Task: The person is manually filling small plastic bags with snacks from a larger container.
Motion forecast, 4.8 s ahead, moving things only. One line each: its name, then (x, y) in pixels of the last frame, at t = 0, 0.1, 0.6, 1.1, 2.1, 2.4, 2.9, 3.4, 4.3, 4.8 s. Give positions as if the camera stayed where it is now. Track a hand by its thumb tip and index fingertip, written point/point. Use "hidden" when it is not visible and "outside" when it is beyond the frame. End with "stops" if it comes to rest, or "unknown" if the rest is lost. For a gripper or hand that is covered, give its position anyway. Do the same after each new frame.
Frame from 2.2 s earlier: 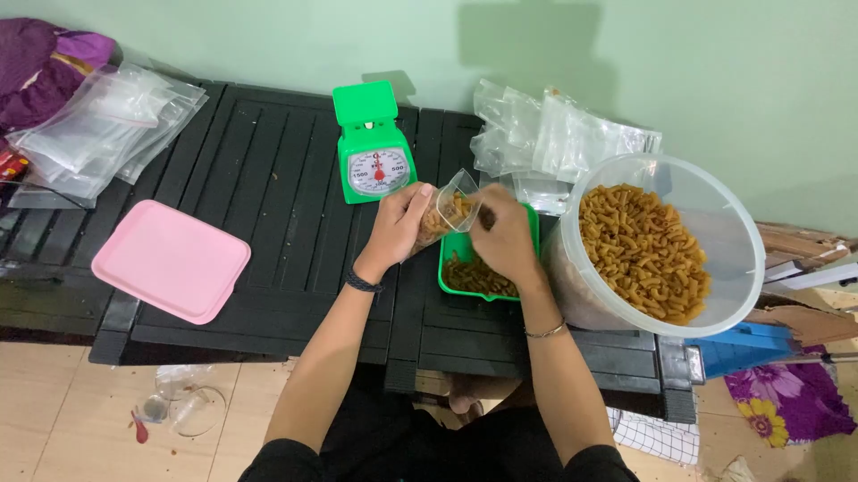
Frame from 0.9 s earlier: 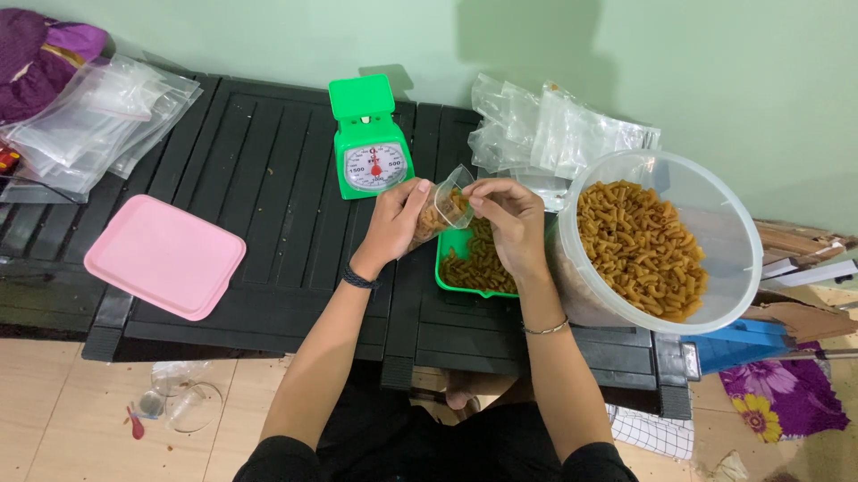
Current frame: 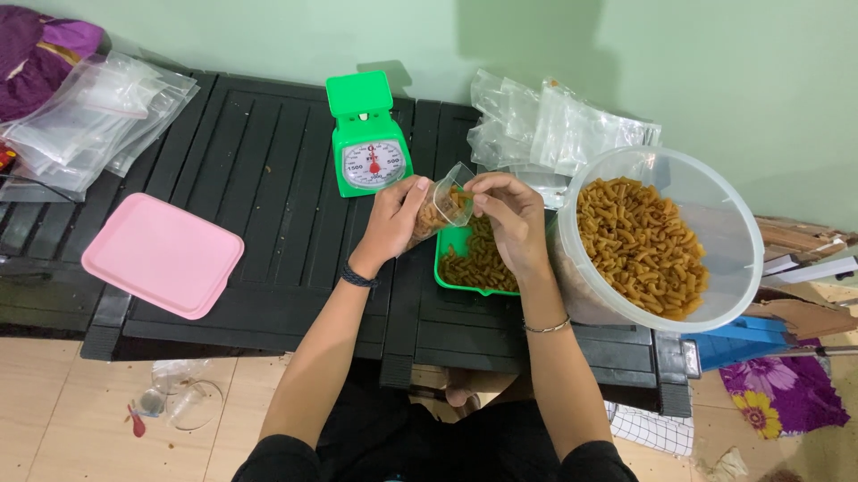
right hand: (478, 195)/(475, 191) (480, 190)/(477, 174) (484, 192)/(479, 171) (467, 217)/(457, 199) (454, 244)/(455, 240) (466, 215)/(461, 214) (492, 182)/(493, 178) (478, 185)/(482, 180) (451, 232)/(437, 210) (450, 247)/(452, 231)

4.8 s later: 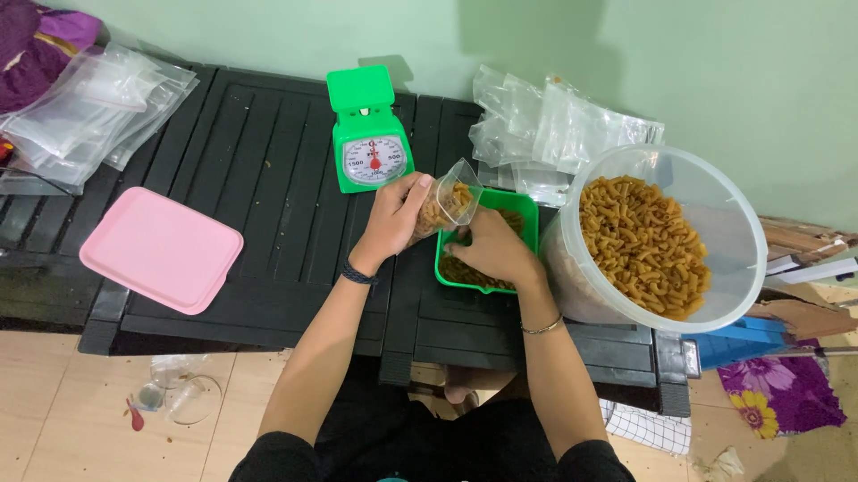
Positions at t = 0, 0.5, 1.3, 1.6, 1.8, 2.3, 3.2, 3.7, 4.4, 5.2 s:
right hand: (450, 244)/(452, 228) (448, 230)/(444, 204) (456, 237)/(455, 231) (456, 222)/(448, 211) (482, 197)/(469, 186) (490, 178)/(490, 169) (467, 207)/(457, 200) (456, 239)/(451, 228) (462, 230)/(452, 223) (458, 244)/(452, 237)

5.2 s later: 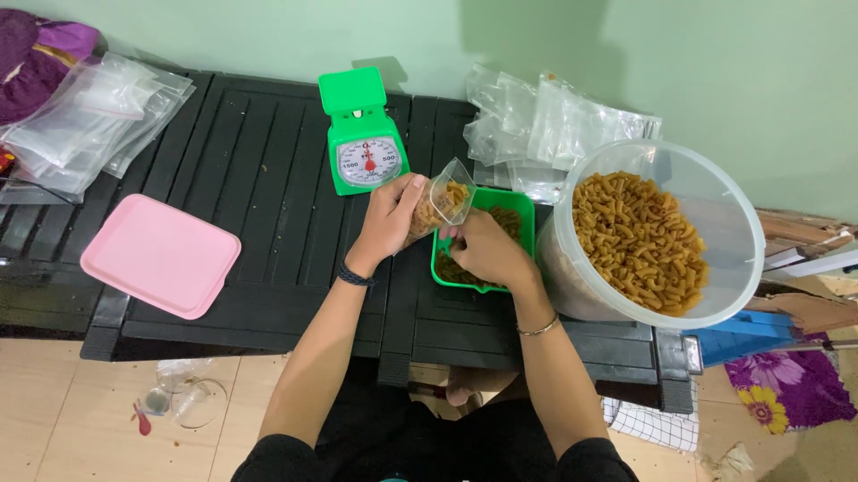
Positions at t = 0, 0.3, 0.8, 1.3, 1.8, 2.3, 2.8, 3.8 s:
right hand: (454, 243)/(448, 237) (454, 240)/(444, 230) (478, 189)/(466, 184) (477, 181)/(469, 175) (489, 178)/(478, 171) (442, 238)/(438, 233) (443, 249)/(442, 247) (480, 181)/(475, 179)

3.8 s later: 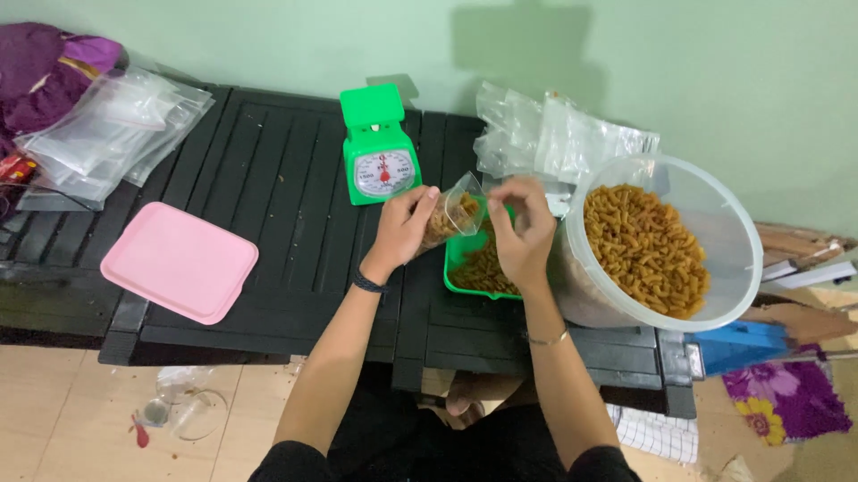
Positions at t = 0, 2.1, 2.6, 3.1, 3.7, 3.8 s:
small clear plastic bag of snacks: (448, 216) (432, 232) stops
right hand: (496, 194)/(493, 193) (502, 321)/(508, 297) (504, 317)/(511, 293) (494, 375)/(484, 375) unknown

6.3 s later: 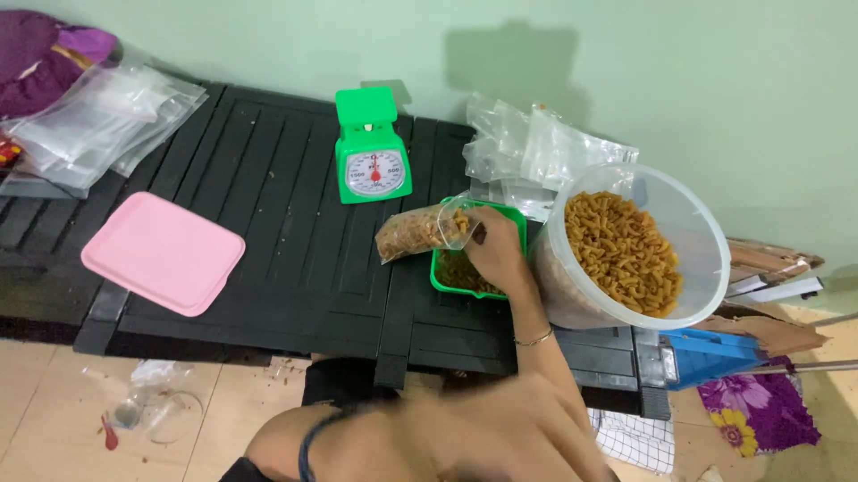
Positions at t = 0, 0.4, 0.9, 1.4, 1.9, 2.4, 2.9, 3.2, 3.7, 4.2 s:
small clear plastic bag of snacks: (425, 230) (440, 223) stops
left hand: (332, 467)/outside (447, 204)/(441, 168) (461, 253)/(450, 189) (448, 225)/(445, 200) (428, 206)/(439, 201) stops
right hand: (465, 231)/(458, 221) (494, 190)/(486, 183) (481, 203)/(470, 201) (482, 209)/(464, 211) (483, 212)/(469, 198) (459, 244)/(446, 234) (459, 246)/(449, 240) (454, 248)/(444, 240) (491, 200)/(487, 195) (480, 200)/(478, 195)

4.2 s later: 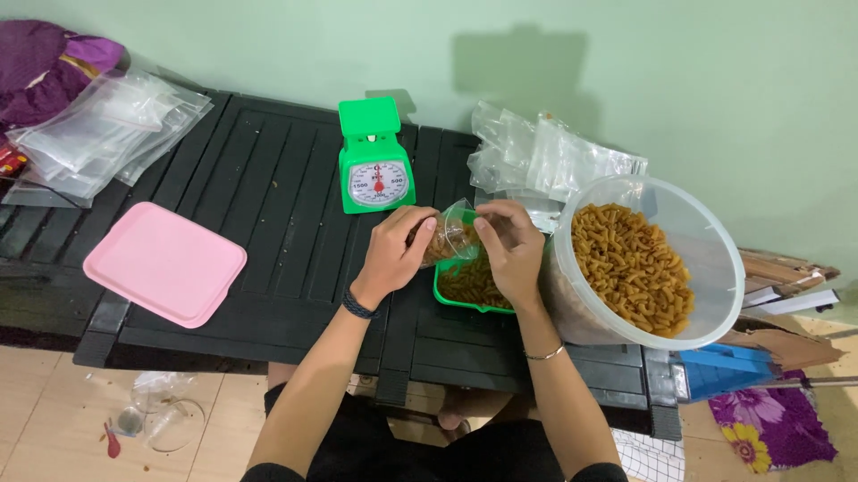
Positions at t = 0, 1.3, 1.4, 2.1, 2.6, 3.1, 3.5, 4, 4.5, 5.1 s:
right hand: (481, 214)/(479, 208) (449, 268)/(440, 253) (448, 267)/(441, 255) (456, 266)/(445, 257) (450, 261)/(441, 235) (457, 259)/(443, 245) (457, 260)/(444, 245) (475, 228)/(467, 212) (497, 209)/(495, 200) (492, 212)/(489, 201)

